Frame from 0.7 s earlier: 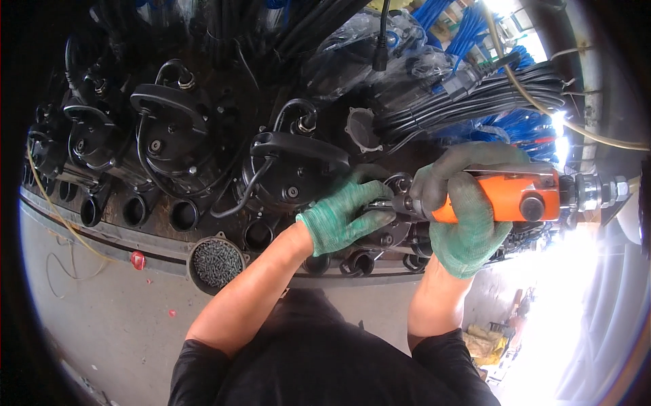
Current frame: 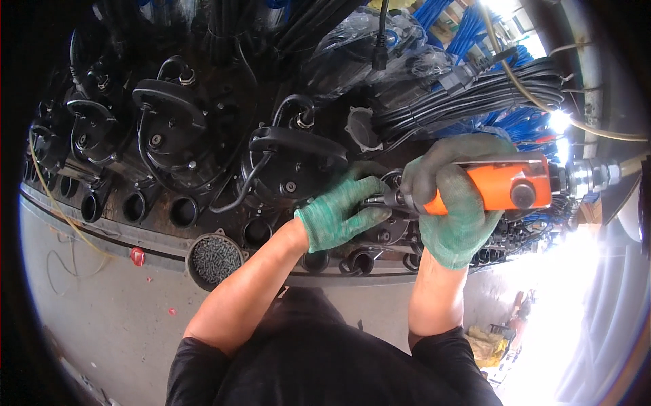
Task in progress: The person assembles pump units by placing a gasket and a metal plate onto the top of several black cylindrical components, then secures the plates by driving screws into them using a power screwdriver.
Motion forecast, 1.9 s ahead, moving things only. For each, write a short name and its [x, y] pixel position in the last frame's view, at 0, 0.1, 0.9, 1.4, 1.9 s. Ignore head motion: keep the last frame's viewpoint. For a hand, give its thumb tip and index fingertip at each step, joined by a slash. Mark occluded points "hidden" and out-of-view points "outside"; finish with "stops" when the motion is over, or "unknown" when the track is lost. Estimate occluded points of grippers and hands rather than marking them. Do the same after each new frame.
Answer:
orange pneumatic screwdriver: [486, 187] [486, 183] [535, 223] [504, 202] [500, 205]
left hand: [384, 216]/[388, 194] [383, 214]/[388, 191] [396, 217]/[424, 188] [392, 214]/[396, 194] [393, 215]/[396, 192]
right hand: [450, 168]/[454, 141] [449, 168]/[452, 138] [524, 214]/[536, 195] [497, 197]/[507, 180] [489, 199]/[502, 183]

